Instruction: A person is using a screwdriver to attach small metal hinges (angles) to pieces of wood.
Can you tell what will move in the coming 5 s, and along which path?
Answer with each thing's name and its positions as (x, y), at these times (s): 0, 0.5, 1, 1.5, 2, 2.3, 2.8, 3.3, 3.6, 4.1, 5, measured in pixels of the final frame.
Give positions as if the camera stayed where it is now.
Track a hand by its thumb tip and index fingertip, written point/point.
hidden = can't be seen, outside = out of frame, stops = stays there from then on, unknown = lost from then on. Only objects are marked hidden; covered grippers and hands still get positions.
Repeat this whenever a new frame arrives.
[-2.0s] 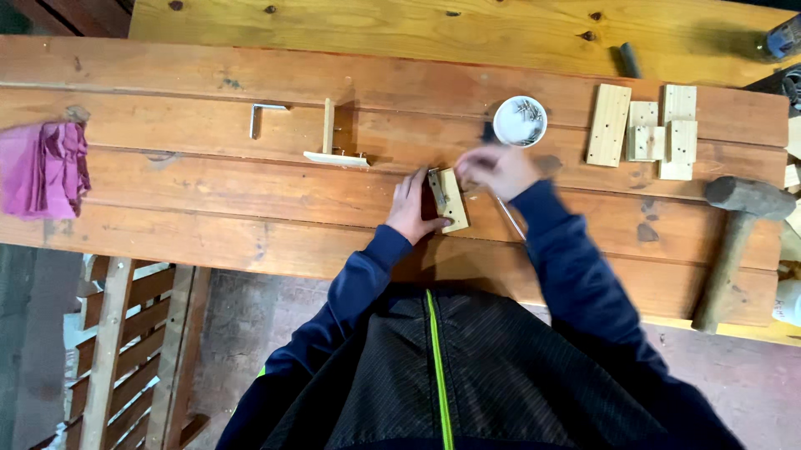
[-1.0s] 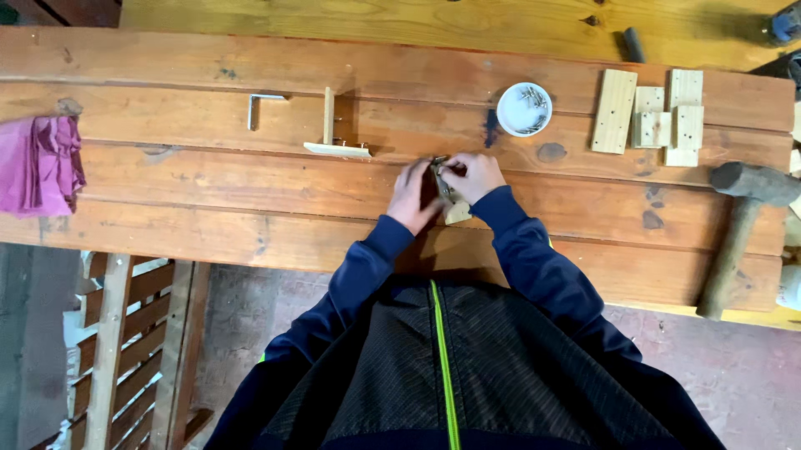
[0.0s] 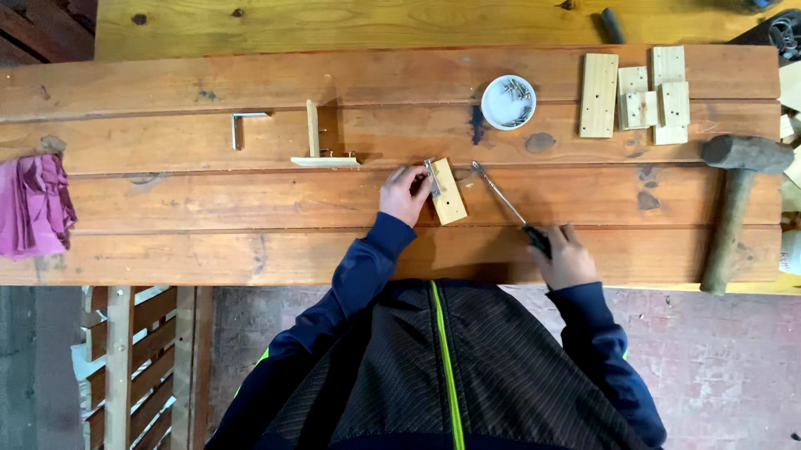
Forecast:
short drilled wooden block: (447, 193) (447, 194) (448, 192) (445, 194) (445, 193) (444, 192) (446, 193) (447, 193) (448, 194) (445, 193) (468, 225)
metal angle bracket: (432, 177) (433, 180) (433, 179) (432, 178) (432, 178) (431, 177) (433, 177) (434, 176) (435, 177) (432, 177) (499, 209)
black and green screwdriver: (523, 225) (480, 170) (454, 161) (465, 160) (463, 161) (449, 166) (450, 162) (492, 162) (504, 174) (509, 188) (621, 199)
left hand: (429, 177)/(427, 173) (429, 178)/(428, 173) (428, 177)/(428, 172) (429, 178)/(428, 174) (430, 177)/(429, 174) (432, 176)/(430, 173) (432, 175)/(431, 172) (433, 176)/(433, 171) (432, 176)/(432, 172) (428, 176)/(430, 171) (487, 207)/(493, 207)
right hand: (528, 250)/(544, 233) (480, 167)/(499, 150) (464, 162)/(463, 130) (464, 137)/(512, 140) (476, 161)/(482, 161) (460, 155)/(482, 149) (459, 161)/(471, 162) (486, 156)/(492, 148) (490, 166)/(493, 151) (502, 185)/(514, 185) (577, 146)/(604, 142)

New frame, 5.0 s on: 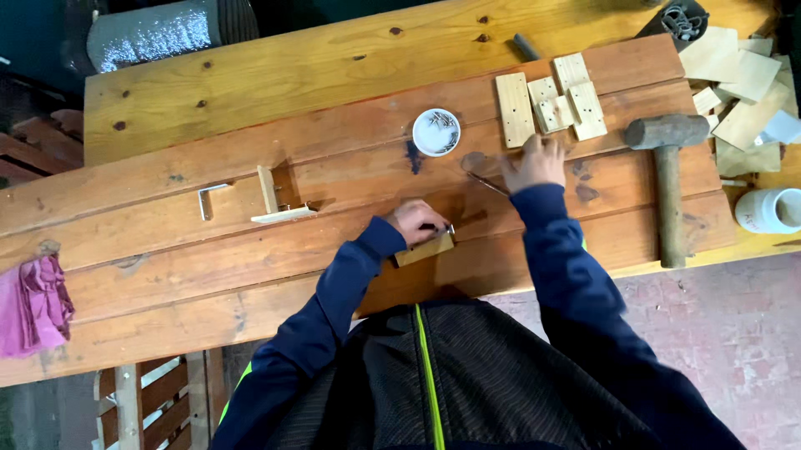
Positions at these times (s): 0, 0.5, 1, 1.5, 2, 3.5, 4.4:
short drilled wooden block: (423, 250) (420, 252) (420, 252) (410, 254) (372, 242) (355, 231) (351, 236)
metal angle bracket: (448, 230) (436, 239) (436, 239) (427, 242) (385, 222) (378, 219) (371, 221)
long drilled wooden block: (514, 110) (463, 135) (408, 213) (394, 203) (394, 203) (381, 233) (368, 232)
left hand: (436, 231)/(443, 229) (397, 209)/(391, 180) (382, 236)/(380, 215) (398, 270)/(388, 241) (387, 263)/(362, 215) (373, 240)/(360, 224) (360, 228)/(357, 215)
right hand: (504, 159)/(528, 152) (471, 174)/(492, 169) (440, 229)/(437, 203) (438, 243)/(437, 237) (388, 221)/(383, 214) (399, 222)/(399, 220) (387, 221)/(391, 219)

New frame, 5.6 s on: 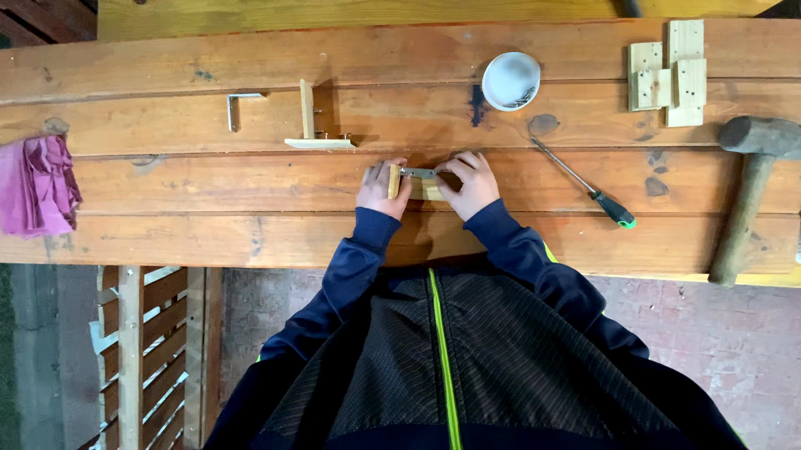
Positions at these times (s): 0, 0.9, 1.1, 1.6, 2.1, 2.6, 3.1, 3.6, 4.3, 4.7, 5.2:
long drilled wooden block: (431, 189) (430, 188) (431, 189) (430, 189) (434, 186) (452, 187) (451, 187) (449, 190) stops
left hand: (405, 176)/(404, 161) (407, 176)/(407, 163) (407, 176)/(406, 161) (423, 232)/(408, 230) (440, 205)/(428, 172) (445, 207)/(430, 170) (434, 202)/(430, 188) (431, 201)/(429, 189) (427, 201)/(428, 187) (425, 198)/(427, 175) (424, 189)/(423, 171)
right hand: (438, 177)/(438, 169) (436, 177)/(441, 173) (436, 176)/(438, 172) (434, 177)/(438, 173) (435, 174)/(441, 168) (512, 70)/(514, 69) (515, 72)/(528, 70) (454, 156)/(457, 148) (425, 177)/(429, 170) (431, 175)/(432, 170) (431, 173)/(434, 169)

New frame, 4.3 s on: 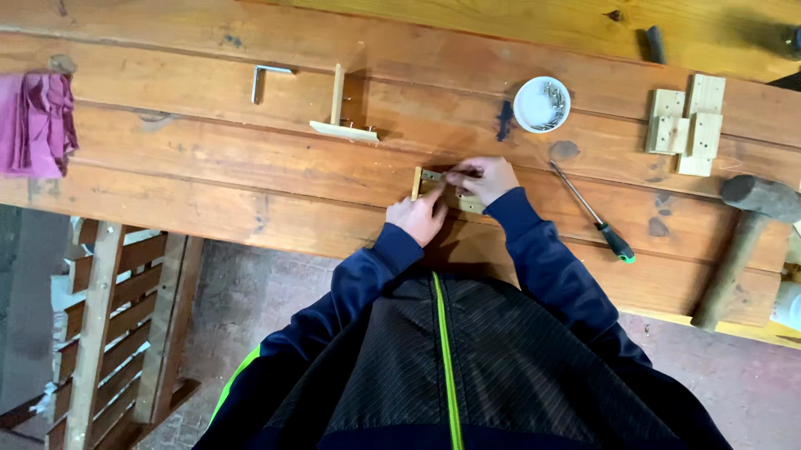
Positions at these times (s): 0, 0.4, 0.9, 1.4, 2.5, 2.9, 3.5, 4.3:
black and green screwdriver: (599, 224) (599, 224) (599, 224) (599, 224) (518, 170) (501, 157) (492, 161) (504, 186)
left hand: (445, 203)/(445, 189) (443, 200)/(448, 177) (440, 191)/(441, 173) (449, 181)/(448, 179) stops
right hand: (444, 180)/(448, 173) (451, 179)/(451, 174) (451, 176)/(454, 173) (504, 190)/(509, 185) (505, 168)/(523, 159) (488, 165)/(481, 163) (481, 170)/(512, 159) (492, 196)/(506, 181)

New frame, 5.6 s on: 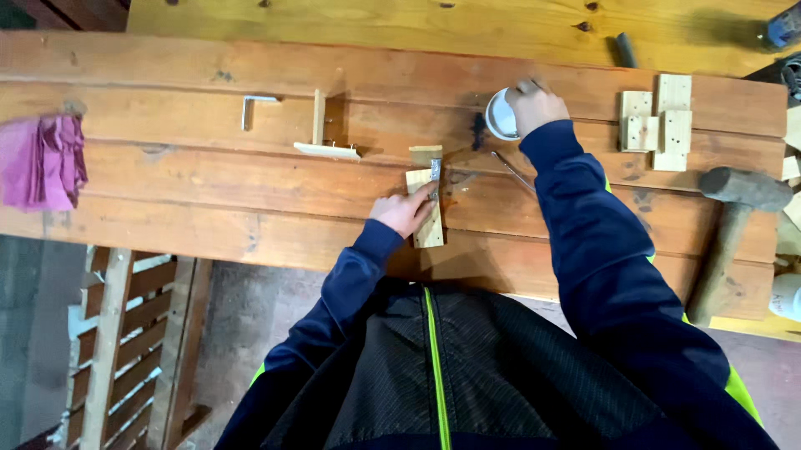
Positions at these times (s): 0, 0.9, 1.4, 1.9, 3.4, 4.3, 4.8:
short drilled wooden block: (425, 155) (418, 148) (418, 159) stops
left hand: (432, 204)/(434, 181) (436, 190)/(410, 148) (430, 194)/(407, 161) (417, 192)/(401, 172) (436, 191)/(410, 178) (431, 194)/(408, 171) (432, 188)/(428, 178)
right hand: (522, 106)/(517, 105) (446, 170)/(444, 166) (439, 180)/(439, 176) stops

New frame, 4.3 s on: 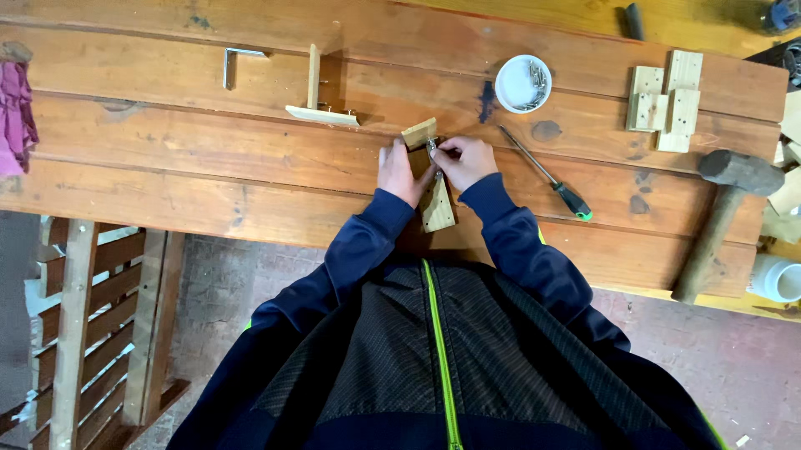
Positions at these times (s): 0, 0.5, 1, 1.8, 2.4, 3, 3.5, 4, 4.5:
black and green screwdriver: (554, 184) (554, 184) (554, 184) (490, 150) (474, 142) (468, 133) (466, 153) (472, 148) (465, 145)
left hand: (433, 168)/(408, 142) (432, 161)/(429, 150) (431, 162)/(431, 155) (436, 159)/(419, 172) (437, 156)/(412, 174) (434, 157)/(429, 162) (435, 156)/(429, 162) (436, 155)/(420, 170) (436, 154)/(420, 170)
right hand: (435, 152)/(439, 150) (436, 154)/(437, 152) (528, 175)/(557, 170) (482, 152)/(499, 136) (464, 142)/(468, 122) (459, 154)/(455, 143) (474, 164)/(468, 142) (474, 166)/(473, 148) (474, 162)/(477, 146)

